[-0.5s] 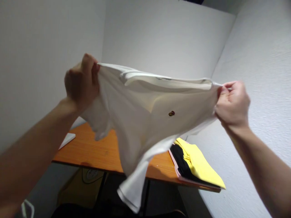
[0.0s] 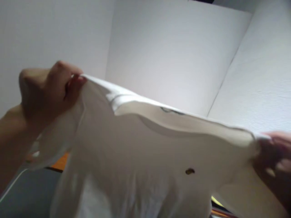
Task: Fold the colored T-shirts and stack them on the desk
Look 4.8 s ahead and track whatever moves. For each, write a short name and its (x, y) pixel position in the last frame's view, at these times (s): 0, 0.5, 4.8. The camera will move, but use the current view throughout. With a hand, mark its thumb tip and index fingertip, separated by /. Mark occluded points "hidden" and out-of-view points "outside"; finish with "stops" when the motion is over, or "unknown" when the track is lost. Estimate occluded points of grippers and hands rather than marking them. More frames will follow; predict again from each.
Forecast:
white T-shirt: (143, 145) (140, 151) (113, 163)

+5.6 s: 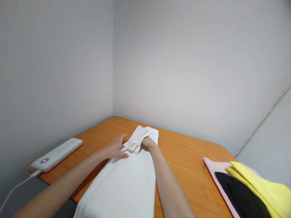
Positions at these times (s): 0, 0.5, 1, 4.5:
white T-shirt: (127, 176) (128, 176) (126, 183) outside
left hand: (127, 155)/(128, 135) (120, 148)/(124, 150) (115, 154)/(122, 152) (177, 207)/(171, 185)
right hand: (134, 138)/(134, 134) (142, 132)/(142, 127) (137, 140)/(141, 133) outside

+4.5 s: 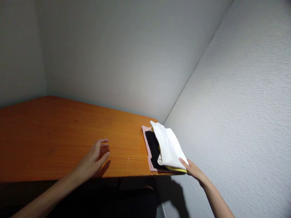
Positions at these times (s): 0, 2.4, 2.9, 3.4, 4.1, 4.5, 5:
white T-shirt: (169, 147) (138, 139) (130, 115) (124, 98) (23, 106) stops
pink T-shirt: (148, 151) (148, 151) (148, 132) (149, 100) (46, 103) (63, 89) (96, 133)
yellow T-shirt: (176, 169) (176, 169) (151, 140) (122, 108) (18, 91) stops
black T-shirt: (153, 150) (153, 150) (142, 134) (132, 118) (50, 92) stops
left hand: (108, 152)/(107, 143) outside outside (27, 144)/(22, 137) (32, 147)/(28, 142) (31, 147)/(26, 143) (33, 144)/(26, 141)

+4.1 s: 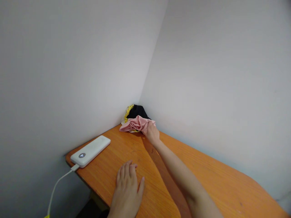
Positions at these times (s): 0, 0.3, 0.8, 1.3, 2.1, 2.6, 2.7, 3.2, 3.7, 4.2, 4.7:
pink T-shirt: (136, 125) (153, 118) (191, 185) (194, 197) outside outside outside outside hidden outside outside
left hand: (139, 177)/(135, 167) (139, 176)/(135, 168) (141, 175)/(134, 166) outside outside unknown
right hand: (145, 130)/(148, 123) (166, 109)/(165, 110) outside outside outside unknown

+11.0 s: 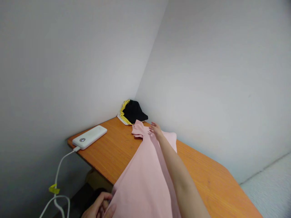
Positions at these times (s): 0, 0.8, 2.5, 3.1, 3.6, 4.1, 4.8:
pink T-shirt: (148, 173) (161, 173) (162, 174) (158, 188) (173, 194) (170, 213) (168, 210)
right hand: (152, 127)/(152, 123) (159, 144)/(163, 139) unknown

